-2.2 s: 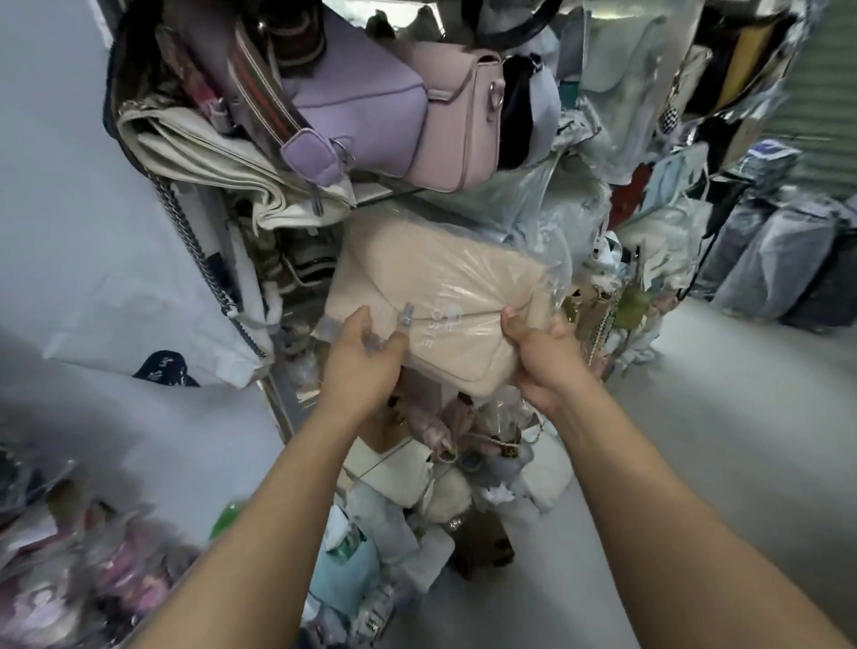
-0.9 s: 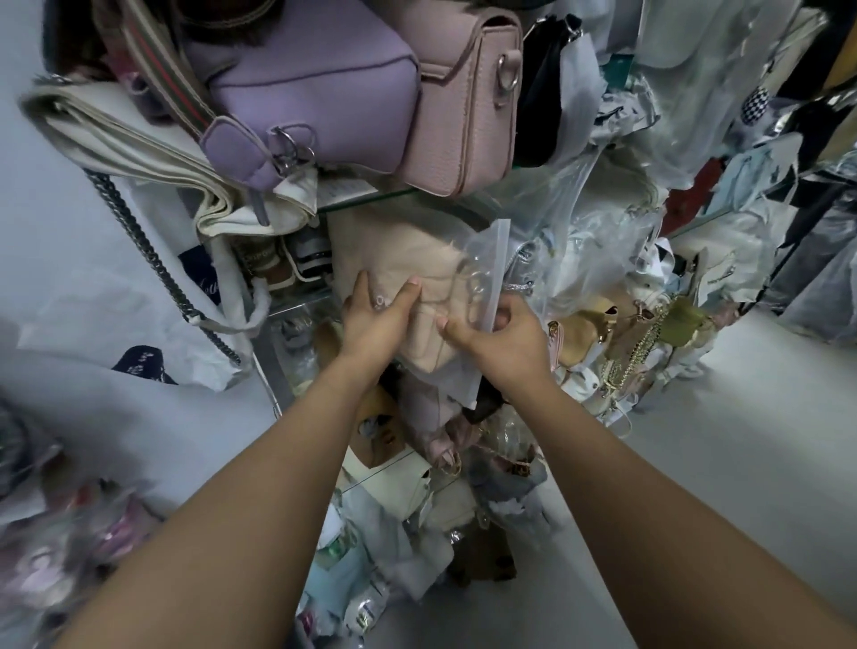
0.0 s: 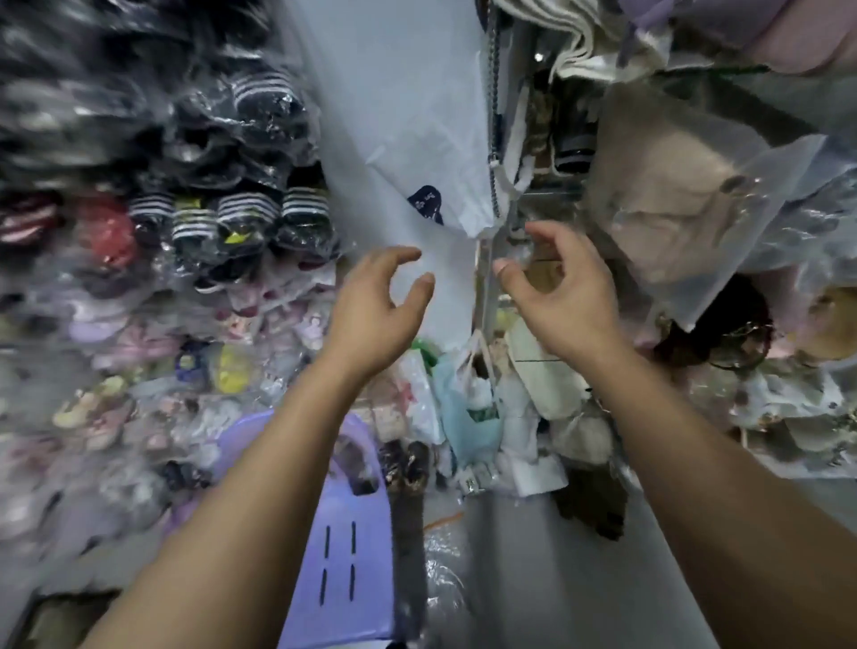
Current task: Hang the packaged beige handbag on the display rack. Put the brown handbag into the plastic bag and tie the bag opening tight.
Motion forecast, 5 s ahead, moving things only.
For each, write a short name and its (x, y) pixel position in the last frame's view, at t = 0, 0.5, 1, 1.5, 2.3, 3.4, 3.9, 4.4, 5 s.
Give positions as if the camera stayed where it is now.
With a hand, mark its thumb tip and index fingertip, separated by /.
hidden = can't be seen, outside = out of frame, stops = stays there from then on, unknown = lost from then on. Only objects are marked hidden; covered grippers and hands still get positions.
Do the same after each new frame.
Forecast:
brown and cream letter-print handbag: hidden outside outside outside outside (52, 616) (73, 548) (160, 571) (292, 576)
left hand: (429, 275)/(422, 254) (23, 544)/(17, 521) outside outside outside (11, 633)/(24, 629) (1, 522)/(14, 533) (111, 546)/(133, 566) (243, 554)/(259, 575)
right hand: (502, 259)/(524, 228) (164, 438)/(168, 375) outside outside outside (26, 616)/(50, 589) (56, 522)/(67, 518) (140, 541)/(147, 532) (297, 535)/(302, 523)

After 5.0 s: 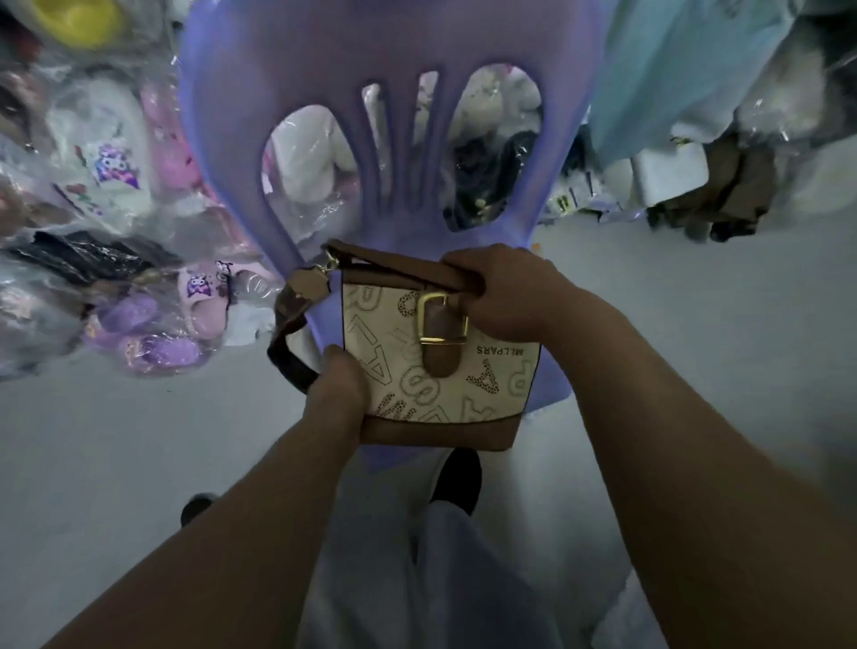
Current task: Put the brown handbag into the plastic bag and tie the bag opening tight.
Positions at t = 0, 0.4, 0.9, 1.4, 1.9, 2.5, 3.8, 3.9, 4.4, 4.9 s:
brown and cream letter-print handbag: (435, 359) (424, 338) (430, 330) (447, 328) stops
clear plastic bag with orange zip edge: hidden (556, 300) (556, 300) (556, 300) (556, 300) (541, 308) (507, 369) (482, 371) (352, 383) (325, 354)
left hand: (329, 343)/(358, 365) (375, 326)/(349, 351) (370, 321)/(323, 349) (618, 268)/(614, 259) (565, 343)/(559, 346) (538, 343)/(529, 340) (527, 250)/(466, 228) (489, 282)/(438, 257) (339, 304)/(287, 267) (334, 341)/(350, 340)
right hand: (456, 295)/(443, 273) (432, 283)/(425, 265) (446, 263)/(441, 240) (653, 260)/(649, 255) (600, 321)/(602, 312) (578, 317)/(585, 320) (608, 211)/(599, 209) (551, 249)/(538, 244) (425, 316)/(421, 308) (339, 354)/(347, 349)

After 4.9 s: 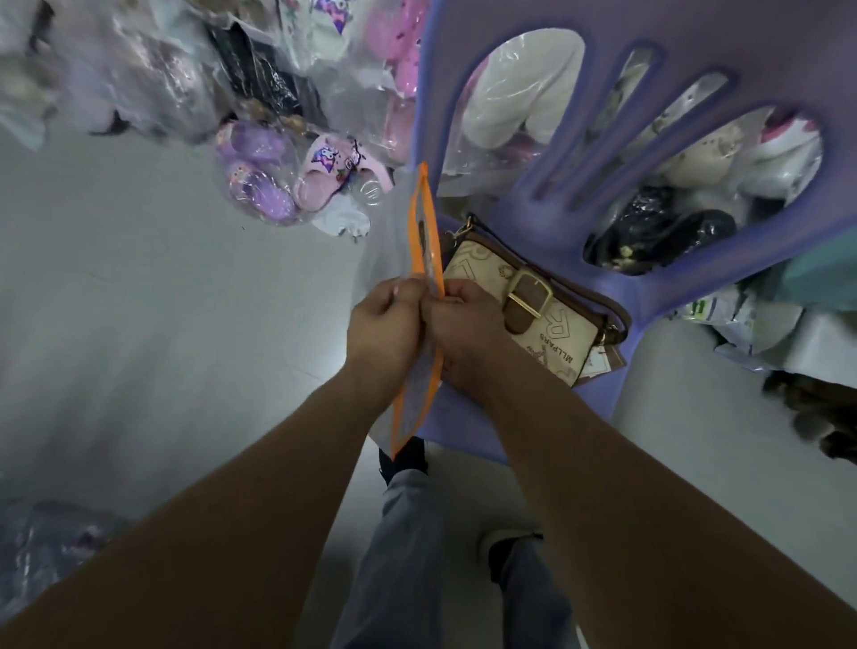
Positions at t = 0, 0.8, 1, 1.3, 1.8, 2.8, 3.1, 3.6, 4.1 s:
brown and cream letter-print handbag: (520, 318) (494, 329) (502, 341) (500, 347) (507, 376) (503, 373) (503, 372) (517, 366) (509, 323)
clear plastic bag with orange zip edge: (399, 288) (282, 238) (284, 243) (283, 269) (244, 258) (323, 214) (342, 238) (376, 230) (429, 176)
left hand: (417, 282)/(431, 291) (374, 244)/(381, 205) (376, 252)/(375, 213) (356, 272)/(345, 229) (317, 274)/(303, 212) (501, 258)/(522, 217) (511, 196)/(517, 167) (492, 311)/(534, 295) (454, 259)/(459, 240)
right hand: (410, 297)/(419, 298) (528, 285)/(548, 252) (491, 287)/(540, 256) (480, 294)/(504, 285) (547, 345)/(527, 330) (529, 332)/(542, 263) (529, 322)/(524, 261) (536, 290)/(567, 193) (542, 280)/(578, 223)

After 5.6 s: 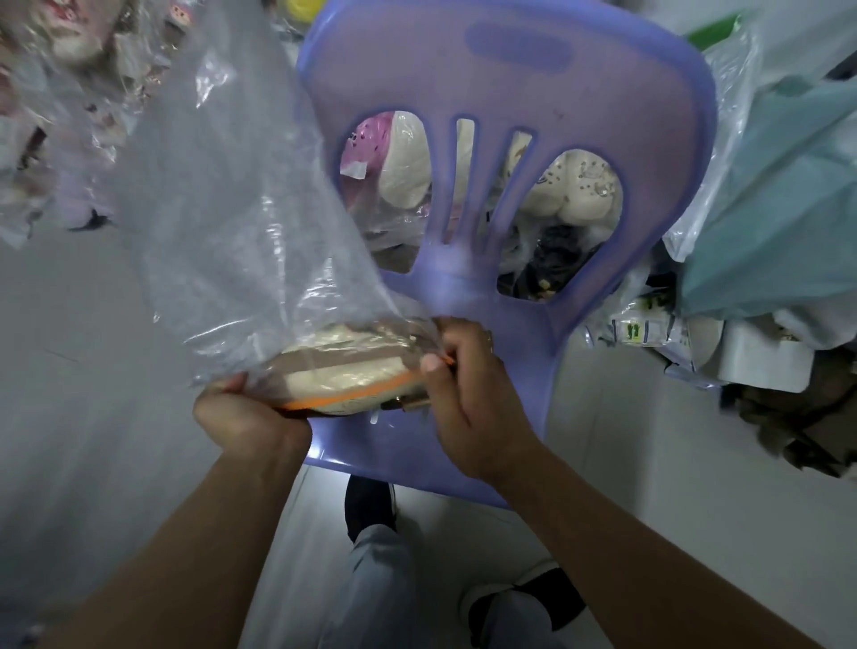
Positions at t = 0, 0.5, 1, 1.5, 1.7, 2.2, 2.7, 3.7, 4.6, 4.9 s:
brown and cream letter-print handbag: (351, 372) (421, 350) (420, 339) (420, 338) (425, 333) (420, 339) (425, 334) (422, 319) (418, 346) (420, 340)
clear plastic bag with orange zip edge: (261, 227) (379, 169) (397, 193) (408, 194) (430, 192) (401, 200) (415, 205) (391, 242) (383, 221) (380, 225)
left hand: (254, 367)/(260, 333) (334, 335)/(343, 329) (315, 353)/(338, 364) (328, 311)/(343, 300) (337, 305)/(361, 298) (319, 343)/(319, 336) (350, 317)/(363, 311) (335, 331)/(339, 336) (335, 327)/(355, 322) (333, 333)/(348, 326)
right hand: (429, 350)/(428, 349) (510, 345)/(520, 365) (513, 342)/(502, 345) (506, 332)/(491, 337) (511, 314)/(498, 299) (507, 337)/(495, 324) (509, 353)/(498, 350) (499, 339)/(491, 327) (493, 367)/(503, 348) (500, 361)/(488, 354)

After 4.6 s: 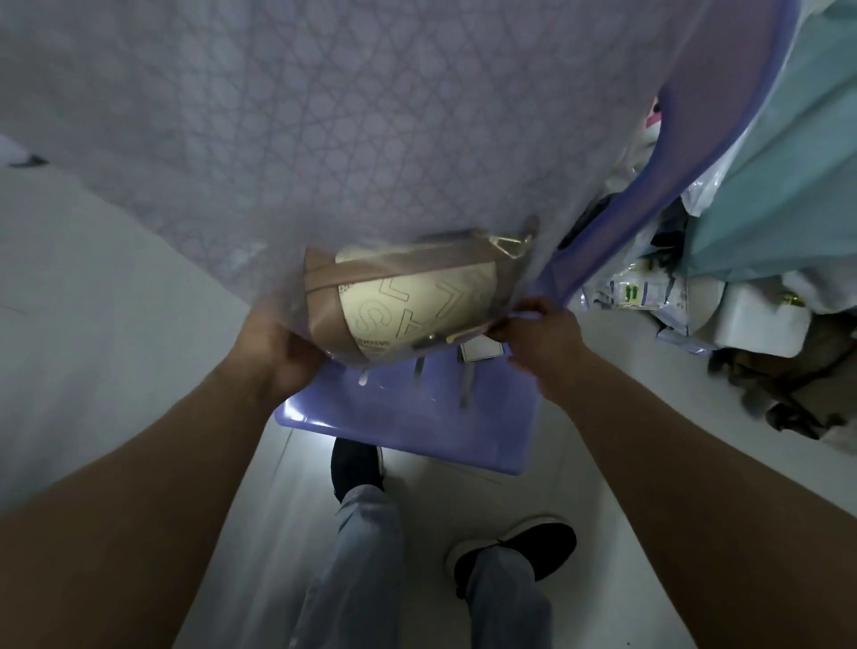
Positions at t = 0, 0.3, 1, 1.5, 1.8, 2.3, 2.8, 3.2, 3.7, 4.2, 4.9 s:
brown and cream letter-print handbag: (412, 301) (416, 295) (418, 269) (420, 264) (423, 259) (427, 250) (428, 267) (426, 279) stops
clear plastic bag with orange zip edge: (375, 154) (371, 160) (403, 152) (418, 151) (410, 162) (422, 152) (423, 197) (419, 202) (425, 222) (413, 246) (427, 228)
left hand: (319, 278)/(342, 273) (318, 285)/(334, 278) (303, 234)/(337, 249) (285, 232)/(360, 226) (317, 244)/(385, 247) (315, 217)/(344, 221) (380, 296)/(337, 263) (278, 243)/(323, 240) (310, 251)/(360, 251) (297, 283)/(355, 287) (309, 241)/(353, 235)
right hand: (494, 326)/(505, 305) (502, 319)/(490, 311) (482, 309)/(486, 274) (471, 316)/(501, 243) (455, 299)/(512, 223) (456, 303)/(511, 232) (457, 305)/(488, 243) (458, 304)/(457, 283) (456, 321)/(456, 277) (461, 342)/(463, 295) (459, 334)/(482, 275)

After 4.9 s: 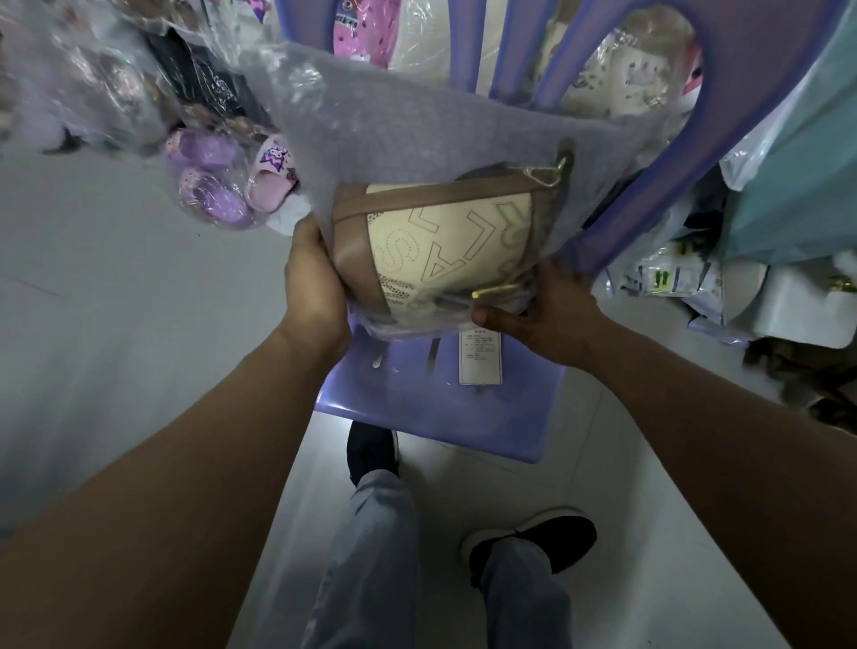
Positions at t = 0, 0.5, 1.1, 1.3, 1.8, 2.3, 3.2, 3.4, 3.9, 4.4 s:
brown and cream letter-print handbag: (442, 252) (442, 244) (442, 229) (442, 230) (421, 245) (432, 242) (408, 240) (412, 220) (429, 158) (440, 154)
clear plastic bag with orange zip edge: (442, 201) (423, 218) (420, 223) (421, 214) (420, 196) (445, 231) (408, 236) (412, 220) (433, 131) (432, 123)
left hand: (319, 213)/(365, 209) (331, 236)/(343, 237) (360, 265)/(366, 273) (355, 248)/(388, 246) (281, 245)/(342, 245) (271, 207)/(310, 210) (264, 217)/(252, 231) (250, 164)/(230, 178) (201, 24)/(219, 65) (532, 222)/(475, 227)
right hand: (474, 312)/(501, 253) (476, 290)/(501, 247) (475, 300)/(513, 218) (479, 296)/(506, 216) (478, 272)/(541, 241) (575, 197)/(549, 188) (539, 158)/(528, 170) (562, 121)/(555, 139) outside/(620, 25) (644, 3)/(625, 29)

